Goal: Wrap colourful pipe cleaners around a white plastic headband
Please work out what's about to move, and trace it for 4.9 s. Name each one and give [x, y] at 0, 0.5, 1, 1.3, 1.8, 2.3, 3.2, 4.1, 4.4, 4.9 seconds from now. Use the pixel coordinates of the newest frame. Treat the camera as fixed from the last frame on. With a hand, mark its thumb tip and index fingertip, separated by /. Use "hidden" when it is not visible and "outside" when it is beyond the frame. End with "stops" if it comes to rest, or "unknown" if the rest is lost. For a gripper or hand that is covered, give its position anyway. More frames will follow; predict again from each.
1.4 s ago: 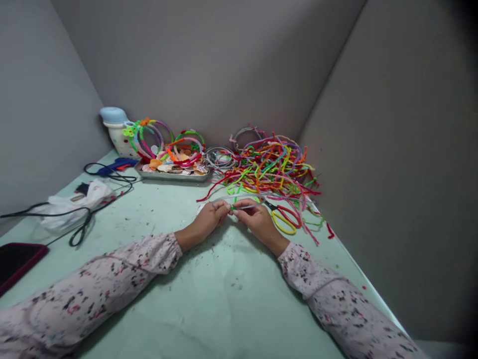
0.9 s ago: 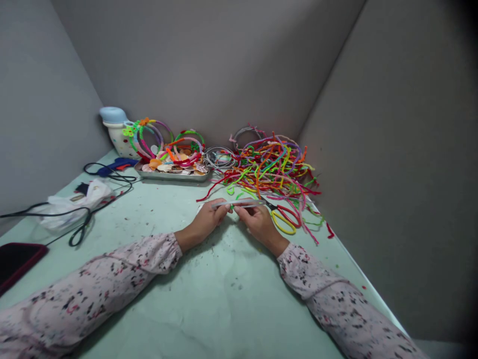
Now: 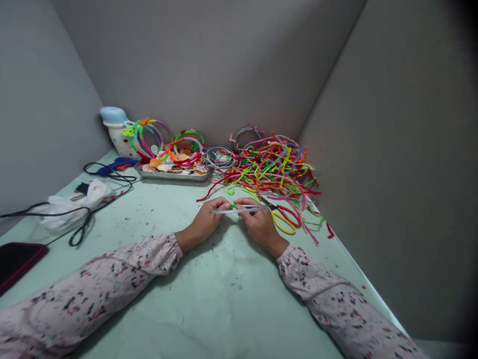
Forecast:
white plastic headband: [238, 210] [238, 215] [240, 213] [240, 216] [240, 213] [241, 212] [241, 213] [241, 209] [240, 209] [235, 200]
green pipe cleaner: [234, 206] [234, 206] [234, 206] [234, 206] [241, 220] [243, 220] [243, 219] [242, 220] [241, 223] [238, 222]
right hand: [238, 206]/[234, 205] [238, 205]/[234, 204] [240, 204]/[236, 207] [239, 204]/[236, 206] [240, 205]/[236, 209] [240, 204]/[238, 211] [240, 204]/[239, 214] [240, 204]/[243, 216] [239, 205]/[242, 216] [238, 208]/[232, 204]

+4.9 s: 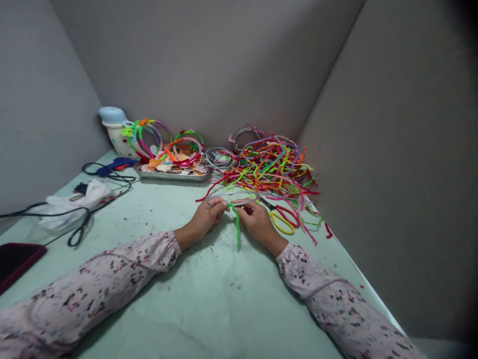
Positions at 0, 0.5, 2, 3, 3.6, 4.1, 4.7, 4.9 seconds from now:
white plastic headband: [235, 199] [234, 201] [238, 205] [239, 215] [242, 222] [242, 220] [240, 208] [240, 210]
green pipe cleaner: [238, 221] [237, 222] [234, 209] [236, 199] [236, 197] stops
right hand: [237, 207]/[231, 204] [236, 210]/[232, 206] [235, 209]/[234, 210] [234, 209]/[237, 212] [234, 209]/[236, 210] [237, 206]/[239, 214] [237, 208]/[237, 209] [237, 208]/[237, 210]

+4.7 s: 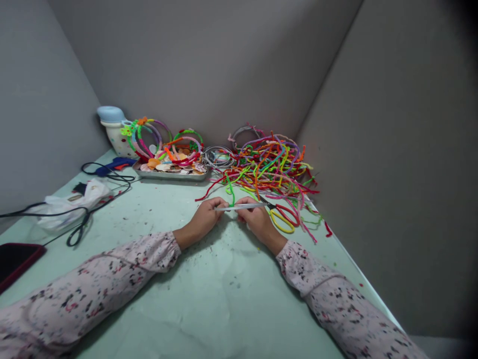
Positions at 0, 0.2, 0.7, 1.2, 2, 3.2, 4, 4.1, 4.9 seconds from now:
white plastic headband: [240, 207] [239, 209] [240, 212] [241, 215] [235, 206] [237, 212] [236, 217] [236, 217] [237, 210]
green pipe cleaner: [232, 194] [232, 194] [233, 196] [234, 197] [229, 194] [231, 200] [231, 206] stops

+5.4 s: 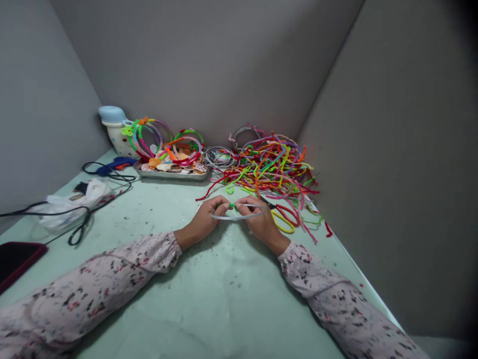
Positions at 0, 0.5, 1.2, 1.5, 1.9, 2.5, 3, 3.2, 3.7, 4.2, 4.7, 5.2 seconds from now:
white plastic headband: [237, 217] [238, 213] [238, 212] [238, 212] [238, 207] [240, 214] [236, 206] [234, 201] [235, 203] [237, 208] [238, 212] [239, 217]
green pipe cleaner: [232, 206] [232, 207] [238, 212] [238, 213] [239, 220] [238, 220] [237, 220] [236, 220] [236, 220] [233, 215] [234, 207] [238, 199]
left hand: [231, 205]/[230, 211] [230, 205]/[229, 212] [230, 205]/[229, 212] [230, 205]/[229, 212] [232, 206]/[230, 211] [230, 206]/[229, 211] [228, 205]/[226, 211] [228, 204]/[220, 214] [229, 205]/[222, 215] [230, 208]/[229, 213] stops
right hand: [238, 204]/[235, 208] [238, 203]/[234, 208] [240, 204]/[237, 212] [240, 205]/[239, 213] [241, 207]/[240, 214] [239, 204]/[243, 215] [238, 207]/[240, 217] [237, 210]/[232, 206] [235, 208]/[233, 207] [236, 209]/[235, 209] stops

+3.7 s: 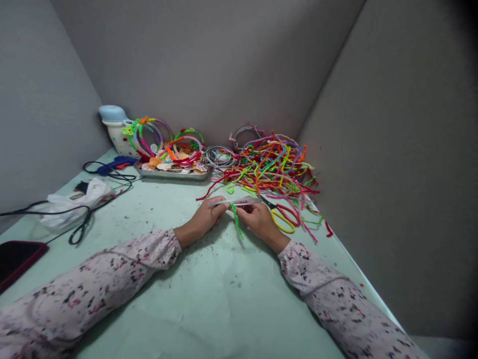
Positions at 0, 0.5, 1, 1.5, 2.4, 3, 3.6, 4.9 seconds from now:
white plastic headband: [235, 202] [238, 207] [238, 211] [239, 217] [239, 218] [235, 201] [235, 199] [237, 203]
green pipe cleaner: [236, 219] [234, 214] [234, 206] [238, 199] [239, 198] [233, 200] [234, 200] [233, 196]

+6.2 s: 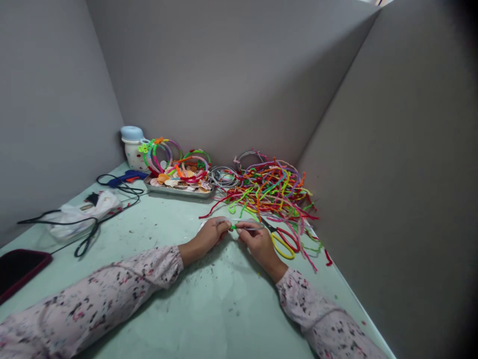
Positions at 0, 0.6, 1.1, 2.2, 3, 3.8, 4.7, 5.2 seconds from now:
green pipe cleaner: [233, 226] [233, 227] [233, 226] [234, 226] [235, 226] [236, 228] [242, 233] [243, 236]
right hand: [238, 229]/[236, 227] [240, 229]/[235, 226] [240, 228]/[236, 225] [241, 227]/[238, 225] [242, 226]/[240, 229] [244, 224]/[244, 235] [243, 227]/[245, 237] [243, 227]/[247, 237]

